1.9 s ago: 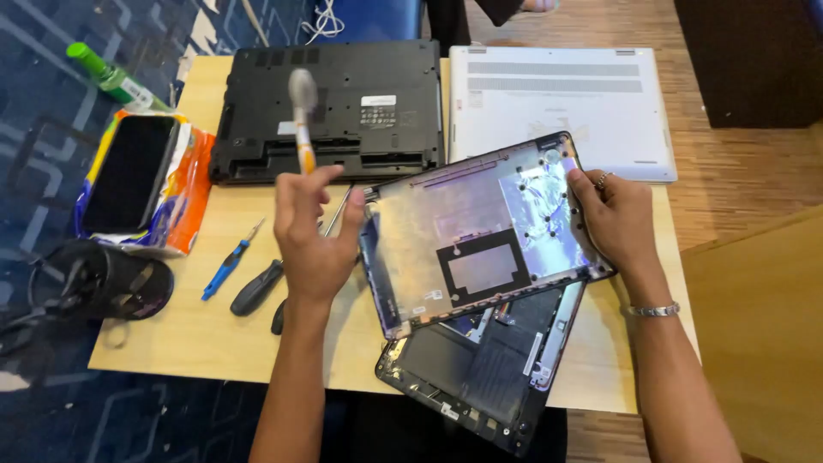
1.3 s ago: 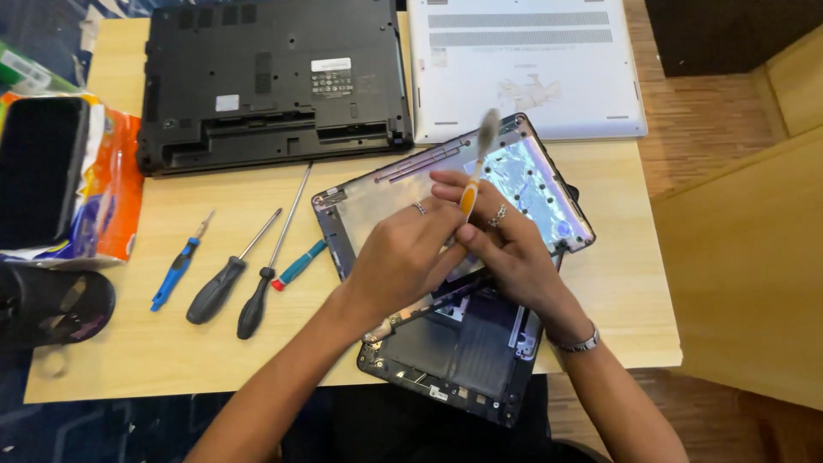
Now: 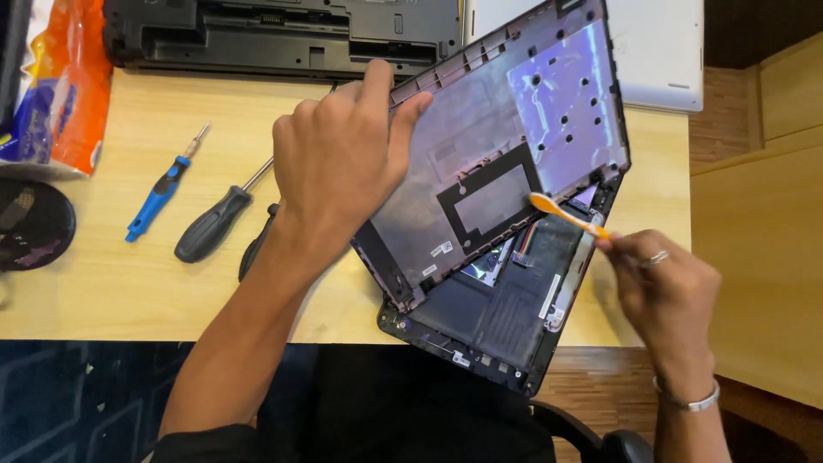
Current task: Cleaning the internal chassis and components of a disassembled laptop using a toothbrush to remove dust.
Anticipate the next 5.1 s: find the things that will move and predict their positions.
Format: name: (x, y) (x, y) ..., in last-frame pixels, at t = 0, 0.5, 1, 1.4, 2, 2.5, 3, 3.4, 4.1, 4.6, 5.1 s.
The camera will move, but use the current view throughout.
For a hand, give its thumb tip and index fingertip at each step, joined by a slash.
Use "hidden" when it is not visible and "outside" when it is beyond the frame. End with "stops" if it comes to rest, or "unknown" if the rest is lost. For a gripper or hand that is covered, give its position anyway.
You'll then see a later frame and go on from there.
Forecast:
orange and white toothbrush: (599, 233) (522, 293) (581, 265) (500, 314) (597, 266) (632, 274) (627, 293) (660, 312) (636, 308) (631, 202) (639, 186)
laptop bottom cover with foil lining: (478, 161) (489, 167) (490, 176) (483, 182) (503, 175) (474, 191) (450, 205) (437, 215) (443, 219) (445, 226) (447, 227)
left hand: (425, 97)/(374, 103) (432, 101)/(386, 101) (432, 110)/(396, 105) (433, 114)/(396, 107) (445, 107)/(396, 122) (426, 112)/(376, 122) (421, 119)/(372, 127) (414, 130)/(366, 133) (424, 139)/(364, 144) (426, 142)/(373, 143) (431, 145)/(383, 139)
right hand: (598, 247)/(609, 251) (526, 302)/(538, 303) (581, 273)/(591, 286) (507, 321)/(521, 331) (597, 277)/(605, 278) (634, 284)/(640, 300) (625, 303)/(639, 310) (663, 325)/(675, 323) (641, 321)/(653, 318) (630, 210)/(659, 230) (639, 193)/(659, 213)

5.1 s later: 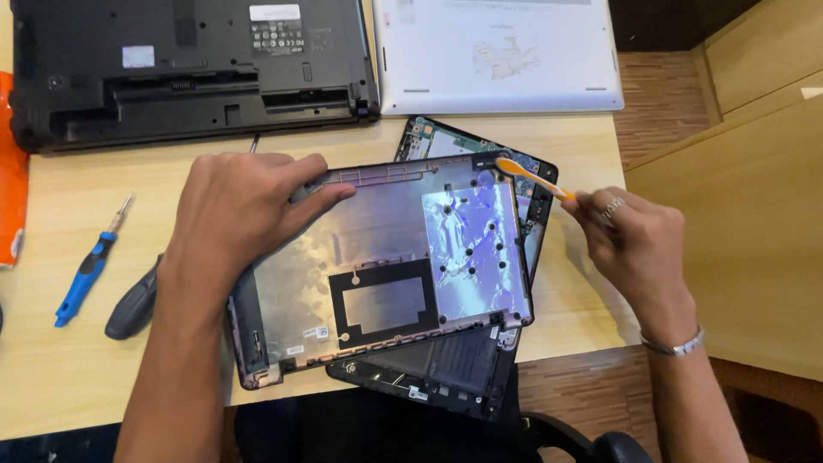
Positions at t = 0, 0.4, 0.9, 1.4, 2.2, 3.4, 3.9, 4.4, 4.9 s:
orange and white toothbrush: (566, 197) (530, 209) (542, 193) (538, 201) (504, 194) (502, 181) (515, 154) (474, 130) (339, 172)
laptop bottom cover with foil lining: (379, 266) (382, 268) (381, 268) (381, 268) (395, 273) (391, 269) (383, 235) (410, 226) (433, 217)
left hand: (348, 190)/(301, 189) (348, 192)/(301, 191) (351, 191)/(304, 189) (354, 191)/(308, 187) (367, 197)/(323, 194) (328, 161)/(310, 192) (291, 139)/(277, 178) (309, 161)/(304, 169) (360, 161)/(358, 166)
right hand: (567, 204)/(589, 221) (543, 219)/(537, 227) (547, 203)/(555, 212) (545, 206)/(560, 224) (516, 194)/(543, 215) (516, 191)/(534, 192) (525, 162)/(541, 164) (482, 143)/(499, 134) (380, 228)/(361, 192)

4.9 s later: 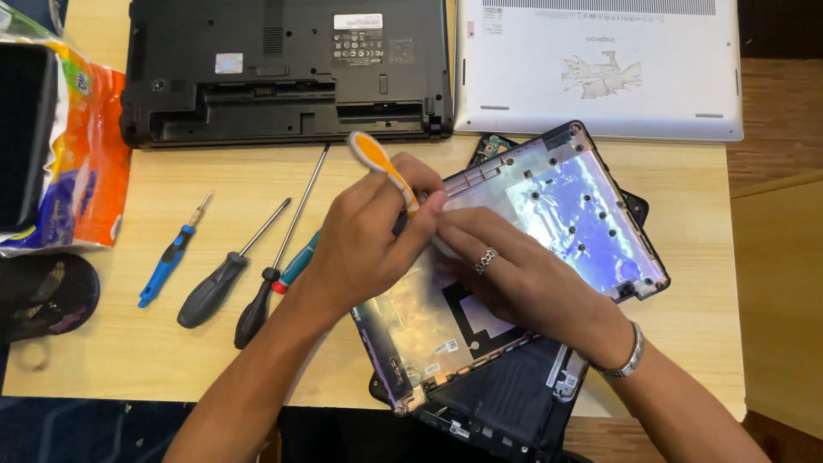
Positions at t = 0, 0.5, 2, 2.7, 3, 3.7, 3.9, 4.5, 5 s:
orange and white toothbrush: (411, 203) (386, 199) (425, 256) (407, 210) (415, 227) (443, 289) (411, 241) (444, 282) (412, 220)
laptop bottom cover with foil lining: (508, 261) (499, 266) (551, 184) (553, 199) (547, 200) (545, 198) (541, 201) (546, 192) (547, 193)
left hand: (437, 198)/(432, 200) (423, 219)/(393, 196) (428, 255)/(442, 257) (395, 219)/(409, 211) (407, 240)/(422, 236) (421, 279)/(448, 288) (377, 251)/(415, 243) (432, 276)/(444, 284) (394, 226)/(420, 230)
right hand: (446, 263)/(432, 226) (580, 180)/(610, 187) (623, 149)/(641, 88) (604, 155)/(604, 100) (602, 154)/(600, 100) (600, 157)/(598, 106) (594, 159)/(603, 105) (597, 152)/(605, 101) (597, 152)/(605, 100)

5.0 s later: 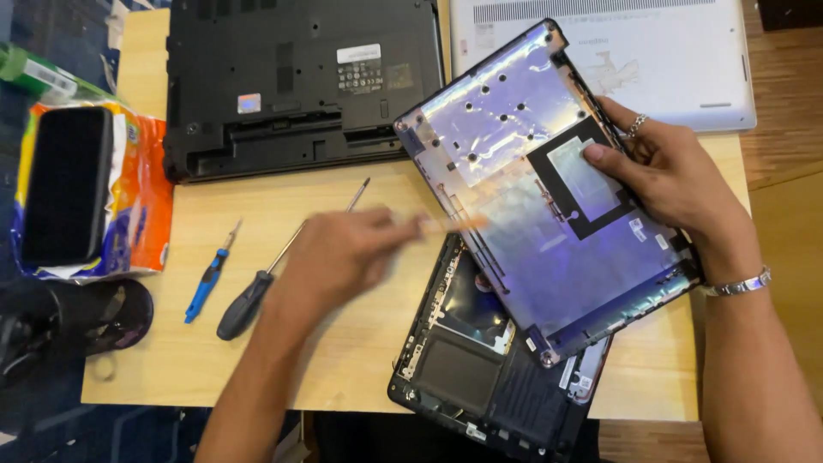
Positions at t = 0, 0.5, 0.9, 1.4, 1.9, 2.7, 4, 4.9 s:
orange and white toothbrush: (418, 228) (384, 168) (436, 211) (477, 218) (514, 243) (538, 192) (569, 304) (392, 331)
laptop bottom cover with foil lining: (550, 193) (549, 192) (549, 194) (551, 192) (541, 203) (540, 206) (540, 164) (683, 105)
opened laptop chassis with exposed components: (502, 341) (502, 341) (502, 341) (502, 341) (502, 341) (502, 341) (502, 341) (502, 298)
left hand: (402, 235)/(426, 236) (378, 179)/(382, 166) (416, 216)/(421, 207) (430, 239)/(474, 205) (482, 262)/(523, 246) (523, 210)/(549, 192) (508, 338)/(573, 296) (406, 321)/(382, 322)
right hand: (591, 150)/(600, 98) (592, 145)/(600, 97) (595, 145)/(603, 97) (598, 147)/(591, 95) (592, 152)/(589, 100) (613, 128)/(577, 124) (638, 115)/(609, 120) outside/(797, 75)

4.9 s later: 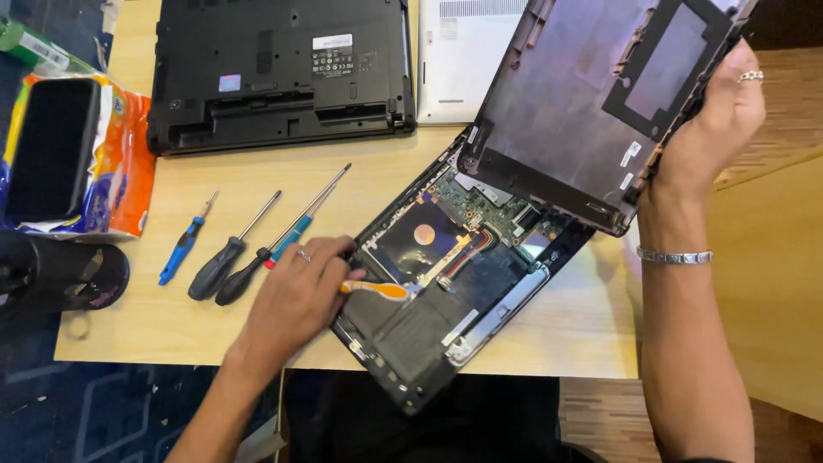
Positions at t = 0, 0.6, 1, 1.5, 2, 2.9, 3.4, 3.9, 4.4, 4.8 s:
orange and white toothbrush: (350, 286) (413, 231) (347, 172) (310, 158) (401, 165) (392, 166) (446, 196) (436, 193) (434, 192) (411, 177)
laptop bottom cover with foil lining: (604, 84) (564, 105) (556, 99) (462, 87) (573, 56) (590, 30) (581, 54) (602, 60) (599, 56) (594, 52)
opened laptop chassis with exposed components: (457, 264) (464, 255) (466, 237) stops
left hand: (363, 276)/(342, 277) (443, 243)/(406, 221) (355, 170)/(367, 155) (375, 162)/(342, 187) (394, 176)/(396, 170) (380, 180)/(383, 176) (428, 219)/(443, 204) (402, 216)/(432, 183) (402, 212)/(435, 185) (391, 202)/(408, 170)
right hand: (742, 48)/(694, 58) (696, 55)/(661, 34) (677, 49)/(645, 27) (552, 106)/(563, 57) (605, 86)/(678, 40) (593, 98)/(655, 62) (598, 115)/(632, 84) (622, 119)/(672, 84) (610, 118)/(654, 88) (626, 110)/(683, 61)

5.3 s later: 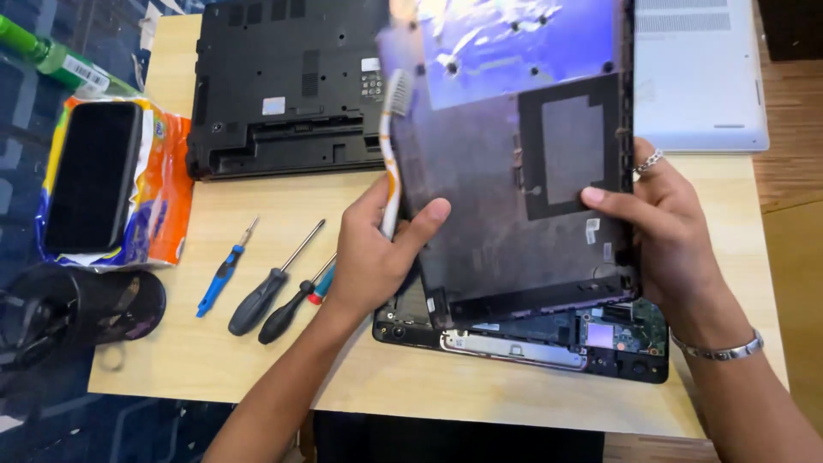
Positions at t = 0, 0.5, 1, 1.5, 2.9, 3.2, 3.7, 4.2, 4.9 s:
orange and white toothbrush: (390, 174) (387, 211) (503, 253) (480, 232) (532, 266) (531, 264) (506, 239) (482, 219) (511, 208)
laptop bottom cover with foil lining: (514, 148) (498, 148) (620, 114) (606, 114) (557, 128) (555, 132) (533, 145) (494, 180) (470, 256)
left hand: (441, 203)/(438, 192) (473, 234)/(443, 253) (490, 264)/(505, 235) (460, 239)/(477, 215) (511, 276)/(511, 276) (495, 279)/(525, 269) (475, 256)/(501, 238) (442, 234)/(473, 217) (465, 218)/(497, 206)
right hand: (588, 196)/(591, 141) (666, 174)/(607, 130) (790, 145)/(795, 135) (769, 147)/(768, 144) (711, 153)/(713, 137) (702, 156)/(704, 140) (677, 162)/(678, 149) (636, 187)/(631, 178) (623, 160)/(579, 190)

